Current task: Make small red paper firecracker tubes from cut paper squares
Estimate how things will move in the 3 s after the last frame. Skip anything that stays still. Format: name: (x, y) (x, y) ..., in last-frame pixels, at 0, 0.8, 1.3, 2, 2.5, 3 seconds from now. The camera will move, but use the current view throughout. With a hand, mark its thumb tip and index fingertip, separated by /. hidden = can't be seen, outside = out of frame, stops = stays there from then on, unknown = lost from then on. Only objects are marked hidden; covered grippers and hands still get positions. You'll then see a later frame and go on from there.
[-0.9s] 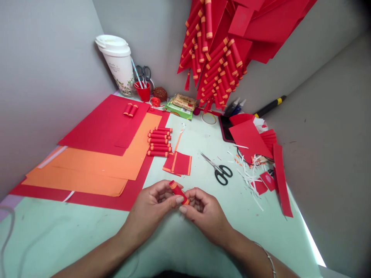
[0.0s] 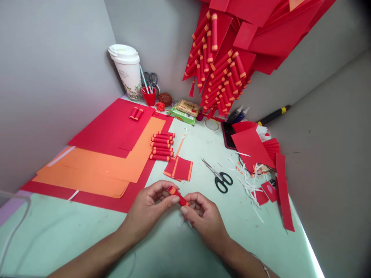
red paper tube with orange ends: (179, 197) (183, 198) (184, 199) (187, 196) stops
left hand: (180, 197)/(178, 192) (179, 198)/(179, 191) (179, 200)/(177, 194) (178, 194)/(174, 196) (179, 193)/(173, 199) (177, 189)/(175, 198)
right hand: (181, 208)/(183, 206) (185, 207)/(184, 201) (186, 206)/(187, 201) (191, 199)/(191, 197) (186, 204)/(189, 201) (186, 203)/(190, 199)

